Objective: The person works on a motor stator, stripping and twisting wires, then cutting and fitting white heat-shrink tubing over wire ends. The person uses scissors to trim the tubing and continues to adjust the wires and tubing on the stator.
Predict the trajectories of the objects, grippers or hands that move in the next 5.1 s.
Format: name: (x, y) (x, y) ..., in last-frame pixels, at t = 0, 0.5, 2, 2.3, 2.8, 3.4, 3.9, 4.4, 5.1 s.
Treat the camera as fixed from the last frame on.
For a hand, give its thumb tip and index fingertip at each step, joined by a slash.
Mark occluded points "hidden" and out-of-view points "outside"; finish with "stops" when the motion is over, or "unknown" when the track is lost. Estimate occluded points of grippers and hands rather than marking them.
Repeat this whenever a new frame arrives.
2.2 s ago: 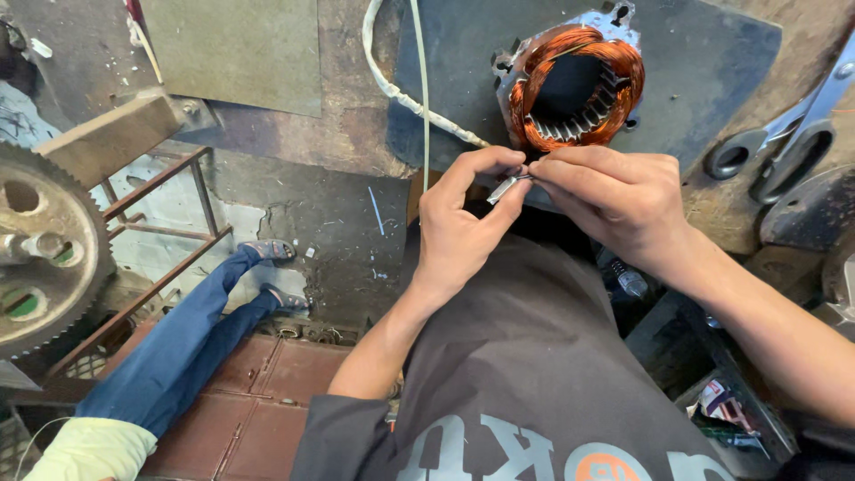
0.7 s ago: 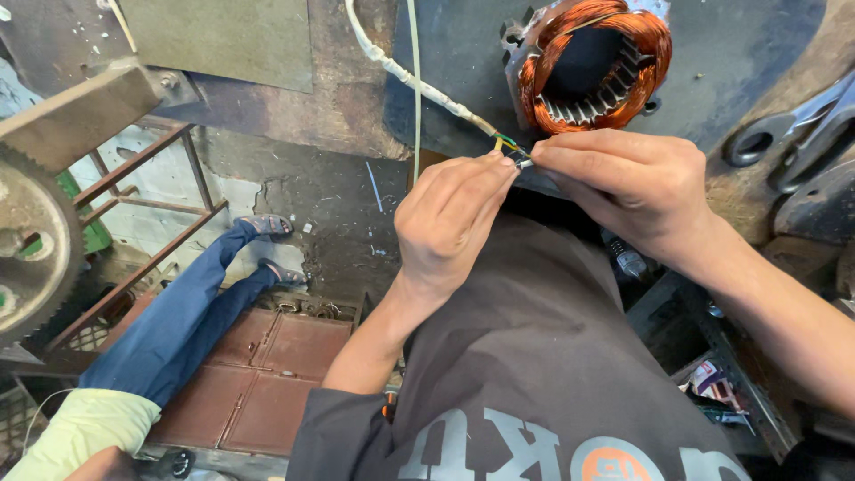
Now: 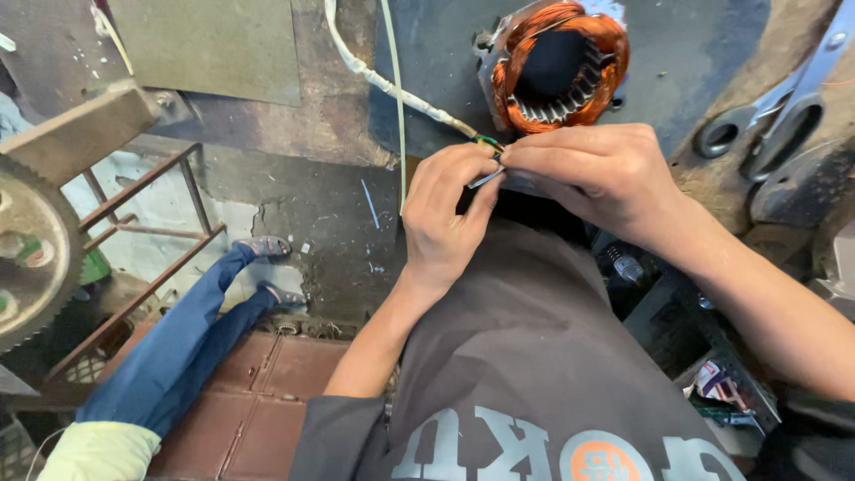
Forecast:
white sheathed cable with colored wires: (358, 67) (346, 91) (312, 123) (319, 115) (319, 117) (319, 130) (318, 121) (321, 134) (321, 121)
left hand: (501, 178)/(489, 154) (513, 209)/(528, 175) (492, 198)/(499, 182) (486, 193)/(502, 182) (488, 187)/(503, 179) (512, 189)/(537, 164) (489, 182)/(516, 171) (500, 193)/(514, 177) (448, 241)/(426, 179)
right hand: (533, 175)/(520, 152) (517, 214)/(539, 173) (533, 187)/(535, 171) (538, 184)/(542, 167) (540, 182)/(553, 163) (557, 189)/(553, 166) (533, 190)/(534, 179) (507, 225)/(516, 202) (553, 190)/(536, 178)

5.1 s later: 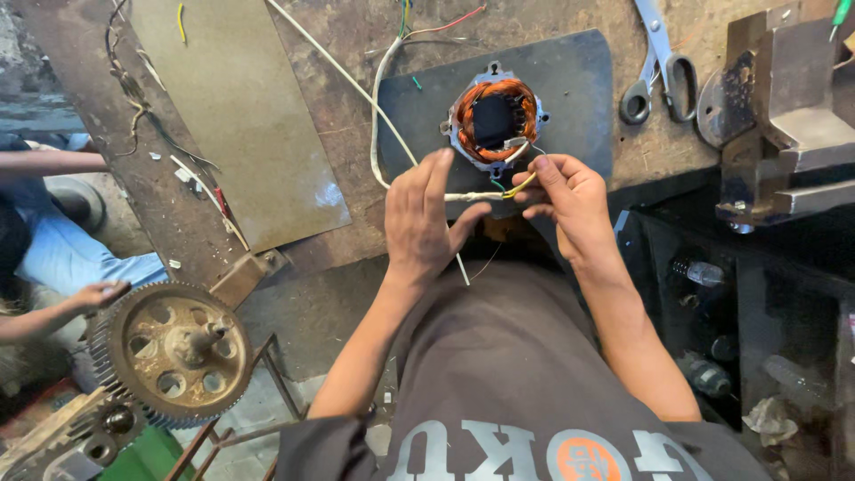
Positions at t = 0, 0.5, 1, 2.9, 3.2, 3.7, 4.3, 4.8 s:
white sheathed cable with colored wires: (382, 183) (386, 209) (371, 228) outside outside (784, 60) (694, 139) (694, 139)
long white tubing: (367, 98) (367, 98) (367, 98) outside outside outside outside outside
large black-handled scissors: (659, 48) (659, 48) (659, 48) (659, 48) (659, 48) (659, 48) (662, 32) outside
left hand: (485, 206)/(454, 159) (392, 195)/(368, 173) (365, 189)/(364, 185) outside (486, 94)/(488, 50) (632, 36)/(621, 42) (353, 163)/(335, 164) (294, 185)/(284, 177)
right hand: (543, 161)/(531, 167) (536, 159)/(523, 170) (536, 167)/(524, 173) outside/(743, 3) outside (752, 13)/(739, 1) (657, 59)/outside (680, 10)/outside

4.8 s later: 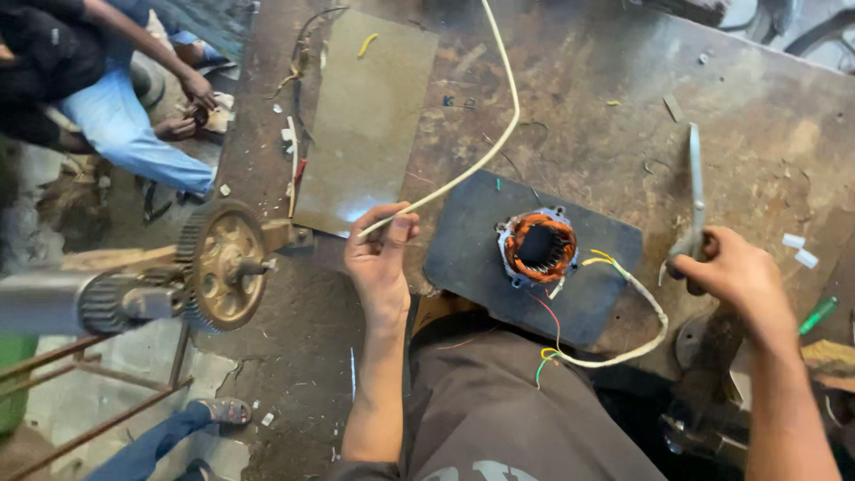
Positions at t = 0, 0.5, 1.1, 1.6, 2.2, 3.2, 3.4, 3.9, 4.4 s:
long white tubing: (516, 110) (542, 113) (487, 139) (509, 124) (472, 112) (487, 119) (509, 115) (444, 118) (444, 118)
large black-handled scissors: (697, 214) (495, 316) (481, 317) (593, 184) (459, 145) (568, 269) (514, 254) (557, 189) (597, 141)
short white tubing piece: hidden hidden hidden hidden (434, 234) (425, 248) (423, 242) (419, 229) (499, 257)
short white tubing piece: hidden hidden hidden hidden hidden hidden hidden (421, 224) (505, 256)
left hand: (404, 218)/(397, 207) (407, 222)/(399, 212) (382, 240)/(376, 235) (436, 210)/(431, 201) (433, 226)/(436, 212) (429, 235)/(445, 227) (437, 240)/(450, 237) (416, 234)/(424, 224) (509, 267)/(517, 251)
right hand: (684, 258)/(706, 236) (509, 387)/(464, 325) (462, 373)/(449, 316) (546, 239)/(557, 173) (440, 189)/(450, 161) (554, 307)/(525, 261) (513, 299)/(489, 248) (563, 238)/(537, 162) (583, 265)/(583, 237)

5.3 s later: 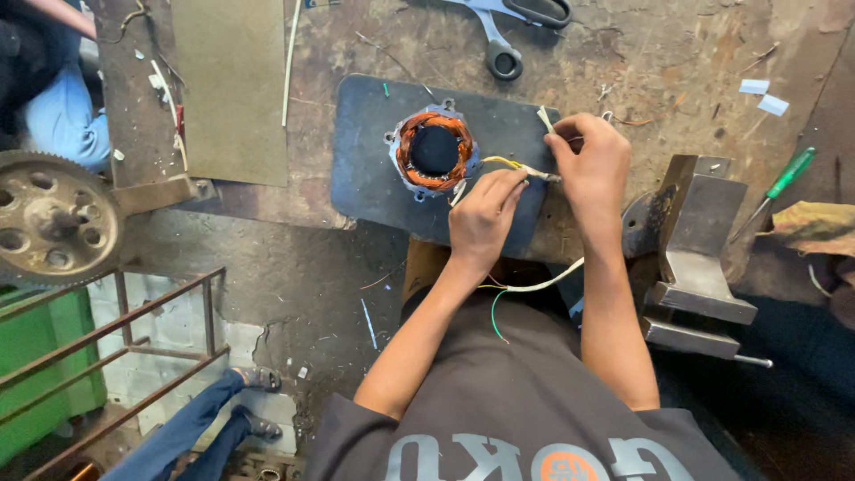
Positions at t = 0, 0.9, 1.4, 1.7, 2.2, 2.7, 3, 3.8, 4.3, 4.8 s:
white sheathed cable with colored wires: (574, 266) (548, 246) stops
large black-handled scissors: (486, 11) (486, 11) (486, 11) (486, 11) (486, 11) (486, 11) outside (615, 22) outside outside
short white tubing piece: (544, 119) (539, 126) (539, 126) (531, 119) (516, 104) (458, 64) (419, 40) outside outside (577, 78)
short white tubing piece: (549, 124) (534, 155) (550, 107) (533, 118) (522, 100) (458, 63) (415, 38) outside outside (615, 42)
left hand: (524, 185)/(523, 162) (526, 152)/(529, 142) (479, 67)/(471, 70) (516, 107)/(506, 97) (510, 106)/(517, 93) (449, 73)/(462, 67) (408, 46)/(421, 44) outside outside (600, 59)/(605, 42)
right hand: (555, 133)/(564, 126) (545, 167)/(544, 148) (551, 118)/(556, 105) (535, 130)/(543, 121) (521, 126)/(515, 115) (481, 79)/(483, 62) (450, 18)/outside (587, 78)/(583, 19) (563, 42)/outside (685, 32)/outside

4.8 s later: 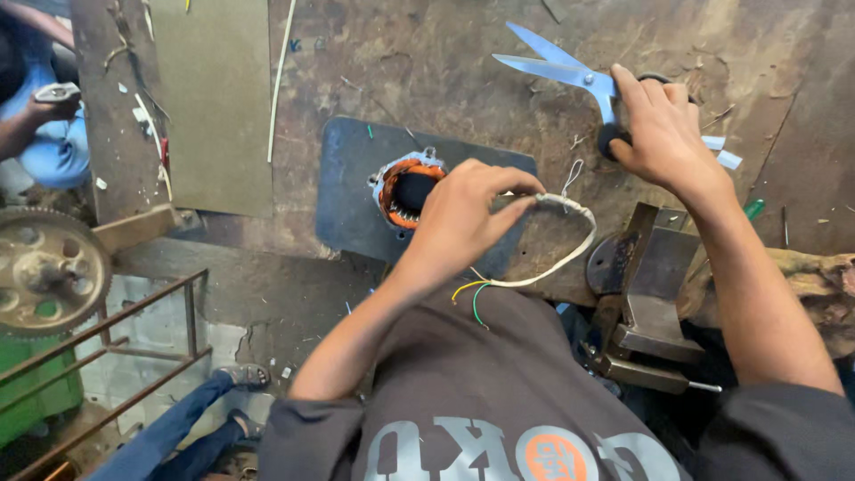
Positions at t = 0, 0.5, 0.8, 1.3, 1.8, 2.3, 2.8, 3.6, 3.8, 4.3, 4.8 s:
white sheathed cable with colored wires: (592, 230) (592, 230) (606, 282) (585, 289) (587, 274) (572, 273) (579, 254) (565, 232) (564, 229) (560, 227) (558, 225)
large black-handled scissors: (597, 83) (600, 133) stops
short white tubing piece: (518, 197) (525, 246) (525, 198) stops
short white tubing piece: (540, 196) (526, 250) (532, 240) (542, 225) (552, 234) (576, 232) (602, 230) (589, 219) (578, 225) (561, 238) (550, 244)
left hand: (528, 209)/(532, 195) (517, 258)/(511, 240) (500, 245)/(490, 226) (472, 243)/(463, 227) (523, 269)/(514, 254) (522, 267)/(517, 250) (523, 259)/(517, 250) (525, 246)/(516, 235) (526, 245)/(517, 232) (528, 250)/(497, 219) (512, 258)/(491, 239)
right hand: (613, 149)/(620, 71) (533, 262)/(527, 243) (530, 216)/(524, 197) (533, 244)/(530, 233) (550, 238)/(542, 234) (556, 254)/(544, 241) (607, 230)/(597, 223) (586, 225)/(582, 211) (575, 230)/(575, 215) (559, 244)/(557, 233) (546, 250)/(544, 236)

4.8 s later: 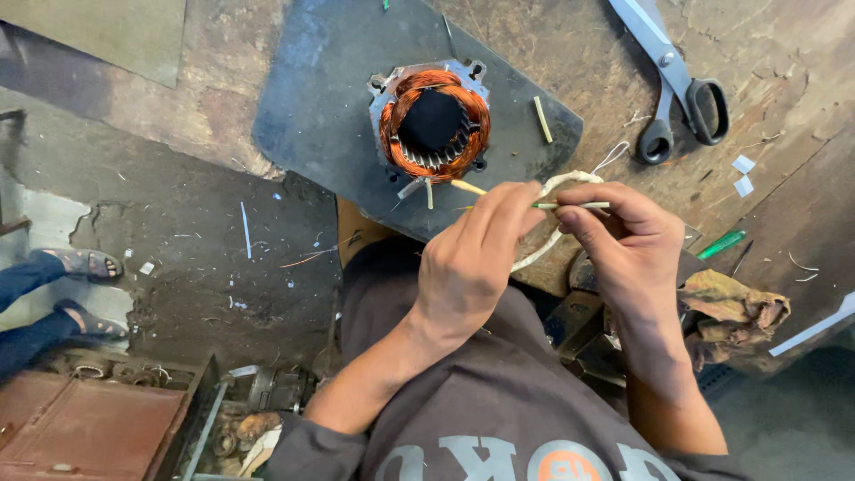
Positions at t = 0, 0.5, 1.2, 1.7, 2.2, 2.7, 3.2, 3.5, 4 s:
white sheathed cable with colored wires: (577, 178) (552, 239) (542, 258) (545, 261) (536, 282) (519, 312) (523, 307) (567, 269) (533, 301)
short white tubing piece: (574, 206) (582, 222) (533, 224) (521, 205) (504, 213) (485, 231) (488, 240) hidden hidden
left hand: (537, 218)/(526, 185) (532, 226)/(551, 197) (524, 233)/(539, 220) (514, 229)/(528, 228) (502, 222)/(505, 200) (469, 214)/(490, 210) (473, 223)/(492, 218) (443, 204)/(466, 197) (444, 210)/(465, 200)
right hand: (567, 212)/(569, 192) (572, 227)/(581, 205) (536, 244)/(517, 208) (533, 226)/(525, 196) (517, 226)/(513, 182) (494, 249)/(503, 236) (505, 263)/(518, 250) (564, 266)/(560, 255) (555, 301)/(550, 311)

